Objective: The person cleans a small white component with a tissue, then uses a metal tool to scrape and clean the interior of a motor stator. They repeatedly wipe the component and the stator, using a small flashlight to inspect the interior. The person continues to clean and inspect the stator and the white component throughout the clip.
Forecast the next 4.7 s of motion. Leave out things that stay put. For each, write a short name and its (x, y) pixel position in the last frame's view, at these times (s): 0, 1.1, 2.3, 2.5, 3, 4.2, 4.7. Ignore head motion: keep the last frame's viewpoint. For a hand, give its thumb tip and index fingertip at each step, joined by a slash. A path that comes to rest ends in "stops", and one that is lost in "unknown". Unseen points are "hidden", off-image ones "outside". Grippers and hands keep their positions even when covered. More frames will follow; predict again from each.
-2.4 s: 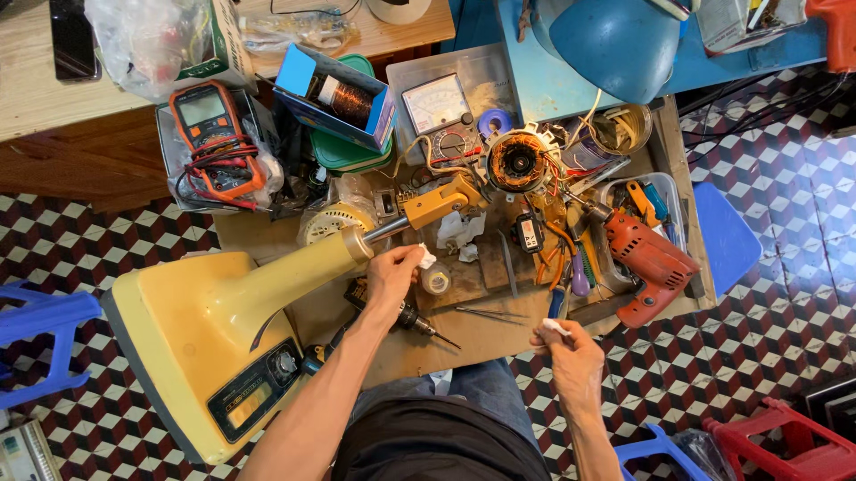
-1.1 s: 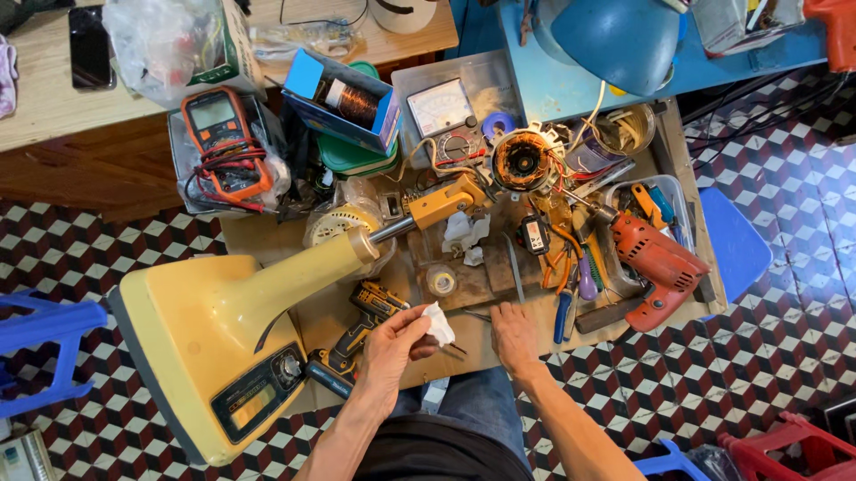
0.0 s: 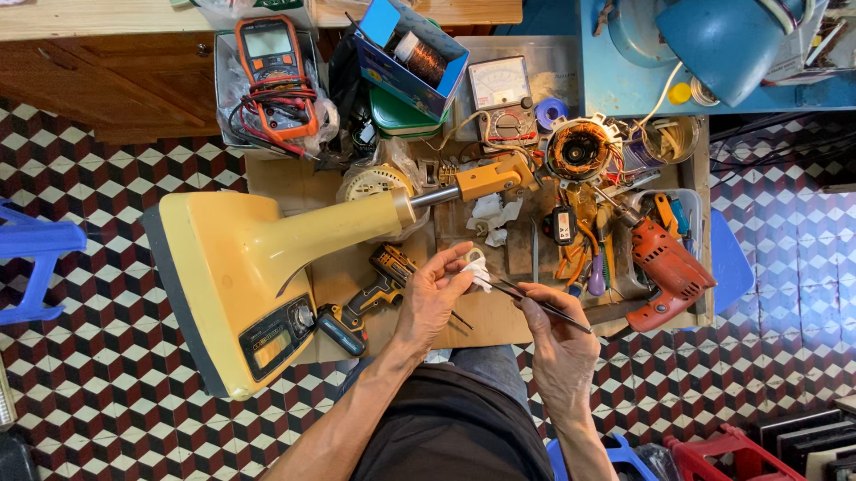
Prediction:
metal tweezers: (538, 303) (505, 271) (602, 275) (599, 271) (607, 272) (595, 267) (632, 251)
small clear plastic bottle with yellow neck: (472, 257) (468, 261) (511, 245) (511, 241) (515, 239) (510, 241) (520, 223)
small white tissue wad: (477, 274) hidden (549, 255) (548, 252) (554, 251) (546, 252) (551, 223)
left hand: (471, 275)/(470, 247) (471, 278)/(467, 237) (486, 255)/(494, 215) (482, 249)/(497, 211) (487, 245)/(507, 208) (479, 250)/(499, 212) (503, 243)/(511, 199)
right hand: (529, 309)/(531, 294) (490, 267)/(493, 256) (574, 267)/(576, 258) (570, 262)/(571, 254) (577, 261)/(577, 252) (568, 255)/(567, 247) (616, 238)/(614, 232)

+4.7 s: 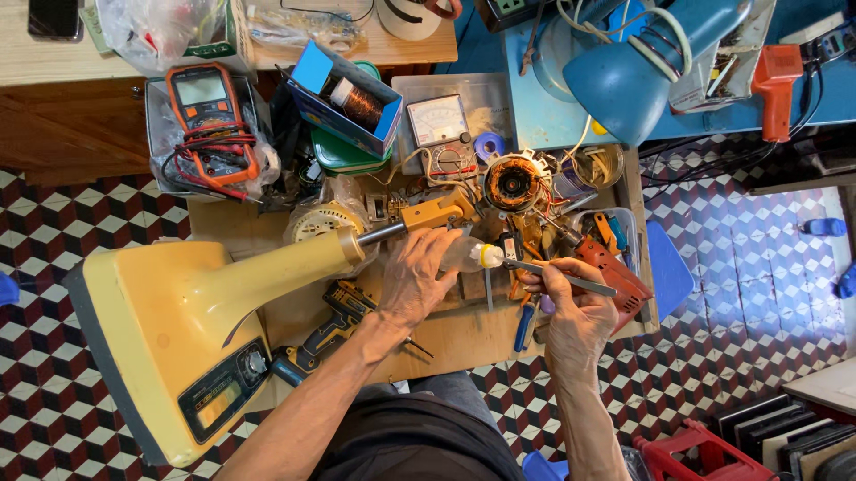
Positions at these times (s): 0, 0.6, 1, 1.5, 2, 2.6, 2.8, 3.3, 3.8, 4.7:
metal tweezers: (567, 278) (588, 261) (579, 197) (537, 177) (534, 176) (556, 181) (543, 193) (536, 194) (538, 191) (538, 186)
small clear plastic bottle with yellow neck: (467, 254) (470, 244) (461, 252) (429, 277) (428, 274) (421, 266) hidden hidden hidden hidden
small white tissue wad: (492, 255) (507, 240) (518, 181) (514, 174) (511, 171) (506, 166) (506, 166) (514, 169) stops
left hand: (453, 273)/(456, 232) (468, 265)/(465, 225) (464, 275)/(455, 235) (433, 296)/(424, 260) (431, 294)/(420, 257) (415, 318)/(400, 286) (464, 252)/(442, 203) (527, 231)/(499, 134) (519, 220)/(499, 134) (520, 215)/(497, 132)
right hand: (551, 267)/(549, 261) (577, 253)/(579, 245) (562, 191)/(566, 184) (528, 176)/(530, 170) (525, 177)/(528, 173) (537, 181)/(541, 172) (527, 192)/(535, 181) (526, 186)/(529, 178) (528, 184)/(533, 177) (528, 181)/(532, 171)

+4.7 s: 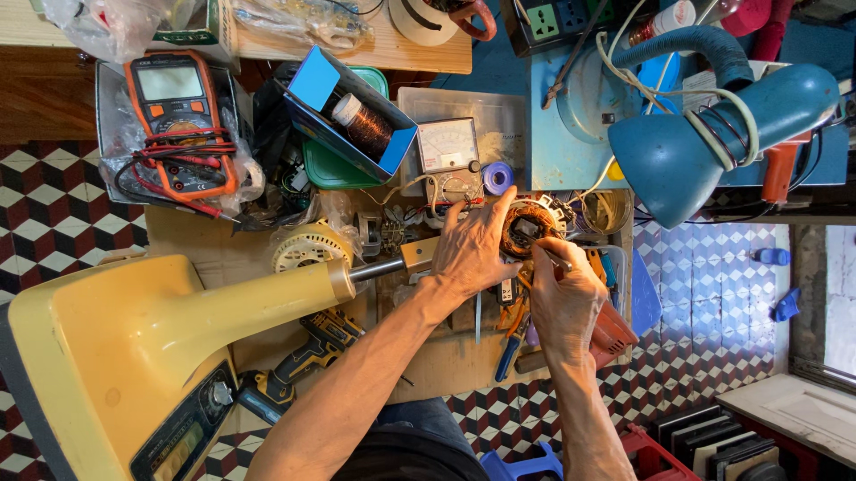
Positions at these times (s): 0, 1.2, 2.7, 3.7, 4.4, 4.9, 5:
metal tweezers: (548, 254) (559, 254) (552, 253) (519, 248) (531, 238) (540, 231) (542, 229)
left hand: (521, 271)/(509, 185) (520, 269)/(510, 183) (521, 270)/(509, 184) (507, 261)/(505, 182) (510, 255)/(506, 183) (519, 273)/(506, 184) (516, 274)/(504, 185)
right hand: (538, 247)/(543, 237) (547, 244)/(549, 240) (542, 246)/(545, 241) (511, 263)/(511, 250) (518, 252)/(516, 244) (529, 235)/(532, 231) (539, 229)/(542, 227)

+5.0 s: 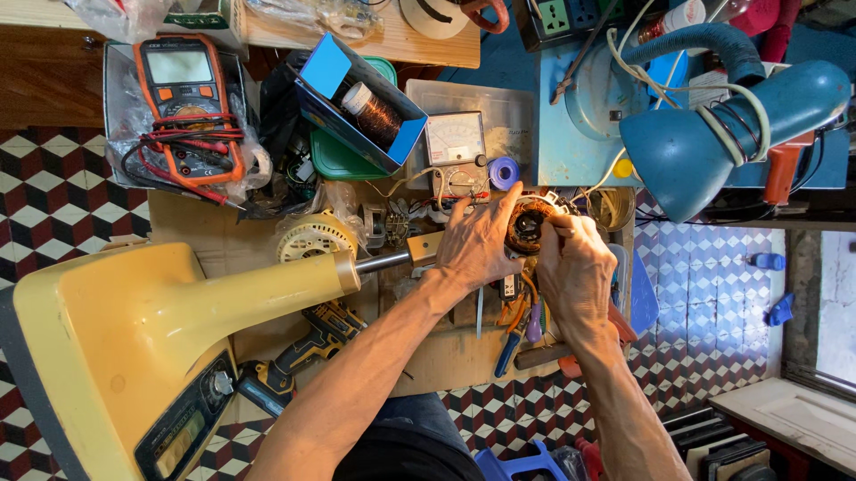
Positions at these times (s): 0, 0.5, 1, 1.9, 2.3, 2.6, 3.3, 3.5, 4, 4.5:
metal tweezers: (551, 224) (560, 240) (560, 243) (559, 243) (556, 243) (555, 240) (556, 241) (558, 242) (556, 255) (558, 257)
right hand: (548, 224)/(551, 222) (563, 229)/(559, 225) (557, 233)/(556, 225) (555, 236)/(558, 230) (549, 236)/(552, 227) (555, 232)/(557, 224) (552, 234)/(556, 229) (556, 234)/(560, 228) (548, 243)/(552, 236) (547, 249)/(553, 240)

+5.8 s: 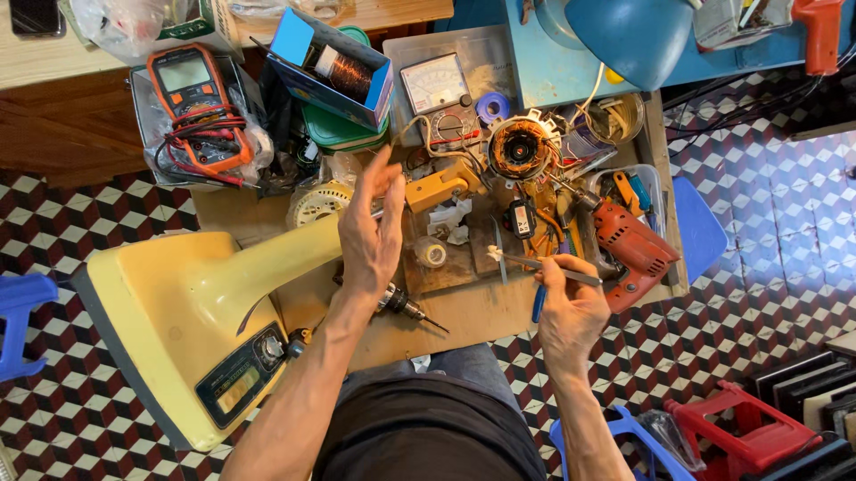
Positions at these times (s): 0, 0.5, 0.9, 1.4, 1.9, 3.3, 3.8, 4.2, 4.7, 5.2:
metal tweezers: (551, 269) (517, 265) (528, 287) (515, 267) (516, 270) (532, 291) (529, 284) (542, 288) (537, 293) (540, 297)
small clear plastic bottle with yellow neck: (431, 253) (431, 253) (431, 253) (431, 253) (418, 288) (386, 266) stops
small white tissue wad: (494, 253) (461, 252) (474, 274) (457, 260) (465, 265) (479, 280) (474, 273) (486, 276) (476, 278) (451, 273)
left hand: (400, 188)/(384, 155) (399, 292)/(399, 279) (408, 245)/(425, 239) (412, 252)/(416, 225) (427, 300)/(413, 266) (449, 234)/(436, 220) (441, 255)/(438, 252) (461, 225)/(459, 216) (457, 213)/(453, 205) (447, 218)/(441, 213)
right hand: (551, 262)/(553, 259) (513, 260)/(512, 261) (529, 280)/(529, 280) (512, 261)/(512, 261) (514, 263)/(514, 262) (534, 285)/(536, 285) (530, 278)/(530, 277) (546, 282)/(545, 280) (541, 290)/(541, 287) (545, 294)/(542, 292)

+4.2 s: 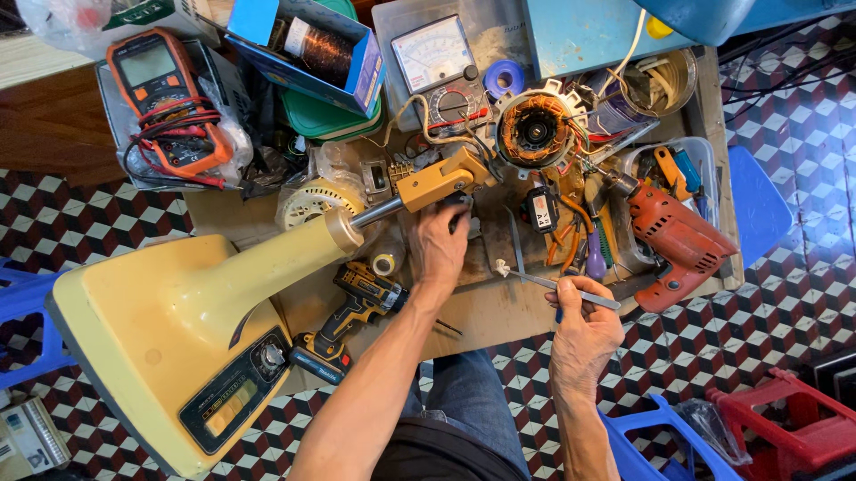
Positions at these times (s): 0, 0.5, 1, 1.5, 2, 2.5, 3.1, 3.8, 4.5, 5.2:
metal tweezers: (564, 289) (558, 294) (562, 297) (543, 303) (562, 350) (558, 294) (532, 293) (540, 307) (538, 271) (532, 276)
small white tissue wad: (502, 267) (490, 270) (462, 264) (462, 264) (462, 264) hidden hidden hidden hidden hidden
larger crumpled white tissue: hidden hidden hidden hidden hidden (480, 252) (485, 257) (498, 254) (501, 237) (505, 231)
small off-white ring component: hidden hidden hidden hidden hidden (478, 284) (472, 289) (503, 270) hidden hidden
left hand: (470, 214)/(467, 203) (464, 200)/(459, 191) (453, 205)/(447, 199) (451, 187)/(439, 191) (456, 172)/(444, 174) (471, 276)/(474, 275) (459, 299)/(461, 274) (468, 269)/(475, 260) (495, 256)/(500, 259) (499, 252)/(505, 264)
right hand: (569, 282)/(568, 278) (563, 291)/(563, 287) (568, 294)/(565, 291) (550, 325)/(533, 326) (558, 358)/(543, 357) (538, 293)/(524, 288) (512, 283)/(512, 273) (516, 269)/(506, 268) (512, 265)/(505, 264) (507, 267)/(503, 264)

